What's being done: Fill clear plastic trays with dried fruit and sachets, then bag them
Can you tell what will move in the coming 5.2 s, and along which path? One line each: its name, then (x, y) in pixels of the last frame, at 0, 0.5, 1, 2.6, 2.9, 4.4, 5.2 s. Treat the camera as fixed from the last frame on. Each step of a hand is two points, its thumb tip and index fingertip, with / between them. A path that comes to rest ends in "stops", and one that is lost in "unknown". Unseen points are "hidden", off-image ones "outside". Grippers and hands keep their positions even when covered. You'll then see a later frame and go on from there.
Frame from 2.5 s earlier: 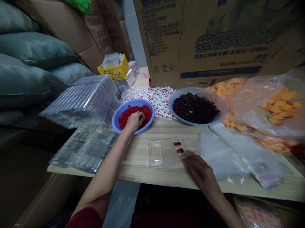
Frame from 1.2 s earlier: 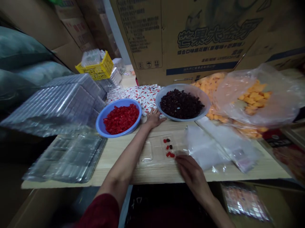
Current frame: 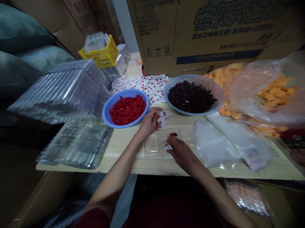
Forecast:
white and red sachet: (161, 120) (160, 134) (163, 136) stops
left hand: (158, 115)/(161, 111) (158, 131)/(161, 131) (163, 139)/(165, 135) unknown
right hand: (170, 150)/(165, 146) (170, 151)/(165, 151) (173, 161)/(165, 157) unknown

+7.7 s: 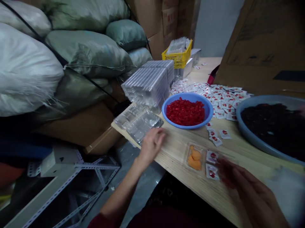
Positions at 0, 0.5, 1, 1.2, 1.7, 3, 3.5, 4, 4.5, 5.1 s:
clear plastic compartment tray: (213, 165) (213, 165) (213, 165) (213, 165) (213, 165) (213, 165) (209, 164) (218, 188) (214, 176) (199, 168)
clear plastic lid: hidden hidden hidden (149, 127) (149, 128) (213, 162) (210, 164) (220, 188) (216, 176) (200, 167)
white and red sachet: (213, 173) (213, 173) (213, 173) (213, 173) (213, 173) (213, 173) (208, 171) (215, 197) (217, 188) (203, 178)
white and red sachet: (213, 156) (213, 156) (213, 156) (213, 156) (213, 156) (213, 156) (209, 157) (219, 175) (214, 165) (199, 155)
orange fruit piece: (194, 163) (194, 163) (194, 163) (194, 163) (194, 163) (194, 163) (191, 162) (194, 182) (195, 178) (184, 173)
orange fruit piece: (195, 154) (195, 154) (195, 154) (195, 154) (195, 154) (195, 154) (194, 154) (199, 169) (195, 164) (184, 160)
red dried fruit pieces: (228, 181) (228, 181) (228, 181) (228, 181) (228, 181) (228, 181) (223, 181) (240, 215) (239, 194) (223, 181)
left hand: (164, 137)/(166, 132) (150, 131)/(147, 124) (150, 129)/(145, 121) (156, 134)/(154, 133) (156, 133)/(156, 135) (190, 153)/(189, 144) (191, 155)/(189, 151) (202, 179)/(201, 168) (206, 180)/(202, 166) (192, 171)/(192, 158)
right hand: (233, 173)/(222, 161) (222, 188)/(215, 177) (182, 178)/(177, 174) (172, 175)/(166, 172) (183, 181)/(178, 178) (238, 176)/(242, 165) (233, 175)/(241, 165) (259, 211)/(256, 184) (289, 215)/(286, 202) (293, 217)/(297, 226)

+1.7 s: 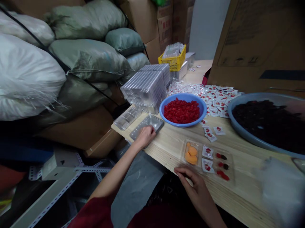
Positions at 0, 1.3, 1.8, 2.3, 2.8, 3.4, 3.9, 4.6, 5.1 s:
clear plastic compartment tray: (207, 160) (207, 160) (204, 159) (212, 178) (208, 168) (195, 161) (222, 164) (240, 184) (251, 193)
clear plastic lid: (147, 127) (208, 155) (205, 158) (213, 178) (210, 168) (196, 161) (225, 164) (243, 184) (254, 194)
clear plastic bag: hidden hidden hidden hidden outside (298, 196) outside (299, 194) (293, 196)
white and red sachet: (208, 167) (208, 167) (204, 165) (210, 187) (212, 180) (199, 171) (229, 177) (249, 199) (254, 207)
white and red sachet: (208, 152) (208, 152) (205, 152) (213, 167) (208, 158) (195, 150) (221, 152) (239, 173) (251, 181)
orange fruit piece: (191, 158) (191, 158) (188, 157) (190, 174) (191, 172) (181, 167) (205, 171) (220, 189) (225, 191)
orange fruit piece: (192, 150) (192, 150) (191, 150) (194, 163) (192, 159) (181, 156) (204, 157) (217, 175) (225, 179)
red dried fruit pieces: (223, 175) (223, 175) (218, 174) (232, 202) (232, 184) (217, 173) (255, 182) (268, 199) (272, 212)
left hand: (154, 132)/(154, 134) (186, 149)/(185, 141) (187, 151)/(185, 147) (197, 171)/(197, 162) (202, 172)/(198, 160) (188, 165)/(188, 154) (216, 169)/(213, 155) (235, 189)/(223, 170) (243, 194)/(234, 180)
right hand: (179, 174)/(175, 172) (230, 167)/(234, 158) (226, 167)/(233, 157) (246, 194)/(246, 173) (274, 197)/(272, 187) (281, 201)/(285, 209) (293, 202)/(293, 214) (290, 198)/(291, 201) (300, 192)/(292, 192)

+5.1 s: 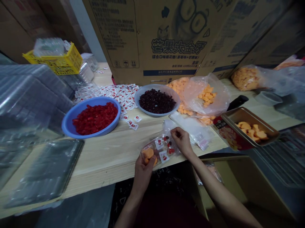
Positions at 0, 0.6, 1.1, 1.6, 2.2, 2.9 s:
clear plastic compartment tray: (161, 150) (168, 146) (175, 139) (175, 140) (177, 142) (178, 150)
clear plastic lid: (161, 149) (168, 145) (175, 138) (175, 139) (177, 141) (178, 150)
clear plastic bag: (172, 137) (176, 139) (176, 136) (176, 137) (179, 140) (179, 146)
white and red sachet: (164, 156) (172, 152) hidden hidden hidden (183, 150)
white and red sachet: (159, 143) (165, 140) (173, 135) (173, 134) (175, 134) (173, 144)
orange fruit piece: (152, 161) (163, 159) (169, 155) (175, 152) hidden hidden
orange fruit piece: (148, 153) (156, 151) (163, 144) (170, 145) (171, 144) hidden
red dried fruit pieces: (171, 151) (179, 146) (186, 141) (187, 139) (188, 137) (187, 142)
left hand: (156, 155)/(152, 150) (163, 151)/(158, 147) (168, 145)/(169, 145) (171, 149)/(173, 148) (166, 153)/(161, 155) (168, 162)/(164, 161)
right hand: (172, 133)/(172, 135) (178, 151)/(177, 156) (172, 147)/(169, 149) (180, 141)/(178, 144) (174, 158)/(174, 164) (180, 175)/(172, 164)

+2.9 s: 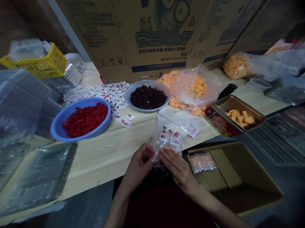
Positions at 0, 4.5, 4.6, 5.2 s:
clear plastic compartment tray: hidden outside outside (133, 151)
left hand: (158, 155)/(155, 155) outside outside (115, 162)/(117, 161)

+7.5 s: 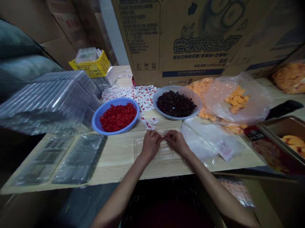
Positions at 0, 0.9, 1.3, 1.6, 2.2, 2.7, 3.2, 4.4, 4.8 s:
dark dried fruit piece: hidden hidden (179, 108) (166, 143) (165, 145) stops
left hand: (162, 139)/(164, 140) (119, 122)/(117, 123) (115, 116)/(112, 115) (157, 141)/(157, 140) (126, 122)/(122, 117) (120, 115)/(119, 117) (123, 118)/(121, 117) (166, 152)/(169, 152) (145, 124)/(146, 121)
right hand: (166, 138)/(165, 140) (180, 113)/(179, 111) (180, 111)/(178, 110) (167, 144)/(167, 144) (178, 141)/(175, 142) (174, 157)/(172, 158) (177, 160)/(174, 160) (172, 158)/(167, 154) (163, 130)/(160, 128)

